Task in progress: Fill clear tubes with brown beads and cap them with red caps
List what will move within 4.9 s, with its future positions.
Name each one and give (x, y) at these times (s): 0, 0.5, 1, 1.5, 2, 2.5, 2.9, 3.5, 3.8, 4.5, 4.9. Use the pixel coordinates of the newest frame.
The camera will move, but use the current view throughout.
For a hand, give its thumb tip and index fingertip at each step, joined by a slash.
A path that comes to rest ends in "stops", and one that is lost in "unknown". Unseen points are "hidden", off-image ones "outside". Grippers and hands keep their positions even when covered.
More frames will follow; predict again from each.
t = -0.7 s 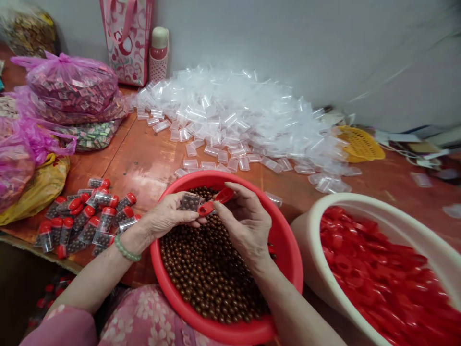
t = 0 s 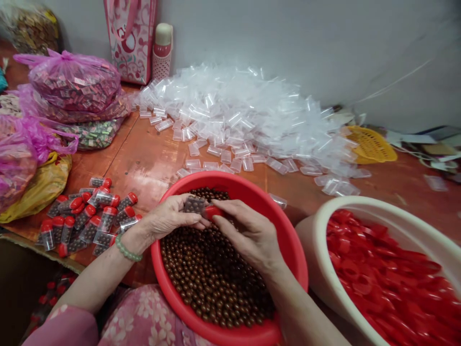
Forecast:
clear tube filled with brown beads: (195, 206) (199, 213) stops
red plastic cap: (212, 211) (223, 199) (222, 199) (220, 199) (209, 198) (205, 202) (209, 198) (211, 203) (217, 206) (227, 201) (207, 198)
left hand: (210, 219)/(209, 209) (212, 223)/(213, 212) (210, 224)/(214, 215) (213, 226)/(216, 216) (208, 229)/(213, 218) (208, 228)/(208, 221) (203, 232)/(213, 219) (211, 228)/(209, 225) (213, 227)/(208, 224) (212, 223)/(209, 220) (212, 224)/(211, 216)
right hand: (217, 215)/(212, 199) (226, 199)/(226, 190) (225, 200)/(225, 191) (224, 201)/(222, 189) (213, 202)/(209, 189) (211, 204)/(206, 194) (213, 200)/(209, 191) (216, 205)/(209, 197) (223, 209)/(216, 201) (224, 205)/(223, 196) (208, 202)/(209, 196)

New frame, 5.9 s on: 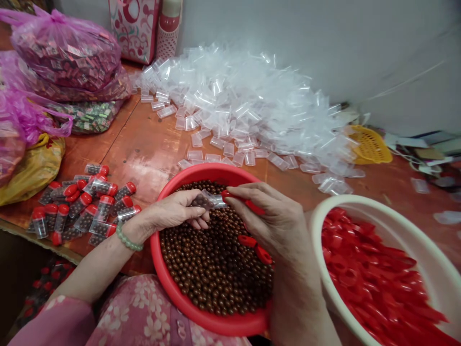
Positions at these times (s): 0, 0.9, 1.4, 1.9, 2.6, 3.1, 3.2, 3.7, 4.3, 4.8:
red plastic cap: (228, 195) (209, 191) (204, 186) (203, 184) (207, 184) (208, 190) (208, 191) (202, 189) (202, 188) (182, 189)
clear plastic tube: (218, 202) (212, 208) (210, 205) (208, 205) (212, 205) (214, 208) (213, 208) (207, 207) hidden hidden
left hand: (211, 212)/(210, 211) (208, 211)/(212, 207) (209, 205)/(211, 205) (206, 205)/(212, 200) (215, 203)/(209, 207) (200, 200)/(210, 207) (201, 200)/(210, 207) (198, 199)/(202, 206) (203, 195)/(202, 207) (202, 192)/(208, 207)
right hand: (230, 199)/(224, 193) (211, 192)/(215, 190) (209, 185)/(213, 186) (209, 183)/(213, 184) (208, 189)/(215, 185) (211, 194)/(219, 190) (211, 194)/(219, 191) (205, 193)/(212, 191) (179, 213)/(197, 172) (186, 209)/(193, 182)

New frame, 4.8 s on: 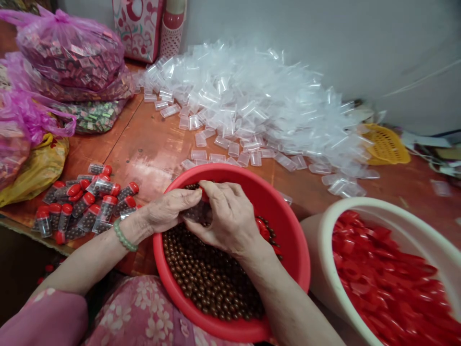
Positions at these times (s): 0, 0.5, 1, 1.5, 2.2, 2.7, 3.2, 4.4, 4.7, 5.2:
clear tube filled with brown beads: (200, 210) (199, 219) (139, 198) (110, 189) (106, 183) stops
red plastic cap: (184, 190) (165, 190) (147, 191) (132, 189) (116, 187) stops
clear plastic tube: hidden hidden (205, 213) (217, 201) hidden hidden (206, 205) (196, 221) (227, 224) (219, 214)
right hand: (189, 211)/(196, 183) (187, 222)/(194, 186) (189, 218)/(193, 186) (224, 201)/(215, 196) (230, 198)/(219, 197) (210, 197)/(200, 194) (216, 207)/(206, 199) (203, 234)/(191, 216) (224, 244)/(210, 223) (228, 235)/(216, 226)

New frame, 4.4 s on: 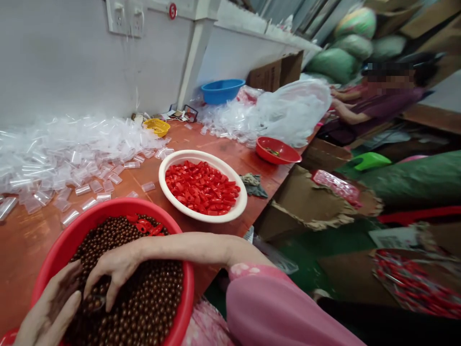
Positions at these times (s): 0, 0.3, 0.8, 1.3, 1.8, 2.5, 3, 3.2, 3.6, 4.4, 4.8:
clear plastic tube: (95, 302) (106, 281) (94, 283) (91, 288) (85, 292) (77, 298) (80, 297) (79, 294) (74, 300) (67, 307) (65, 311)
red plastic cap: hidden hidden (122, 235) (128, 230) (138, 239) (74, 275) (66, 293) (78, 287) (63, 295) (62, 302) (63, 302)
right hand: (106, 305)/(90, 301) (111, 303)/(95, 297) (108, 293)/(104, 291) (136, 228)/(130, 230) (151, 248)/(150, 253) (87, 272)/(80, 264) (84, 284)/(74, 287) (93, 279)/(86, 282) (82, 281)/(72, 284) (81, 292)/(67, 297) (80, 294)/(71, 304)

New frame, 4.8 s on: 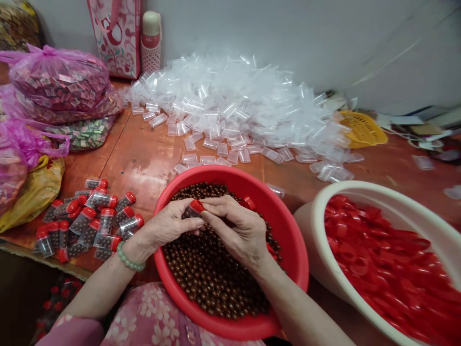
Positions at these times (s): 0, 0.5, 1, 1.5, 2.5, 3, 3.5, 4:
clear plastic tube: (191, 213) (192, 222) (187, 218) (191, 214) (188, 225) (98, 200) (103, 193) (103, 193)
red plastic cap: (197, 207) (201, 212) (194, 209) (197, 203) (191, 211) (102, 190) (116, 197) (116, 197)
bunch of empty clear tubes: (186, 163) (186, 163) (186, 163) (186, 163) (186, 163) (186, 163) (186, 163) (204, 157)
left hand: (214, 223)/(207, 219) (204, 202)/(204, 220) (194, 199)/(197, 215) unknown
right hand: (204, 214)/(199, 214) (206, 219)/(198, 218) (204, 224)/(197, 209) (191, 220)/(195, 198) (178, 226)/(181, 201) (248, 201)/(242, 195) (243, 203)/(240, 199) (247, 207)/(248, 210)

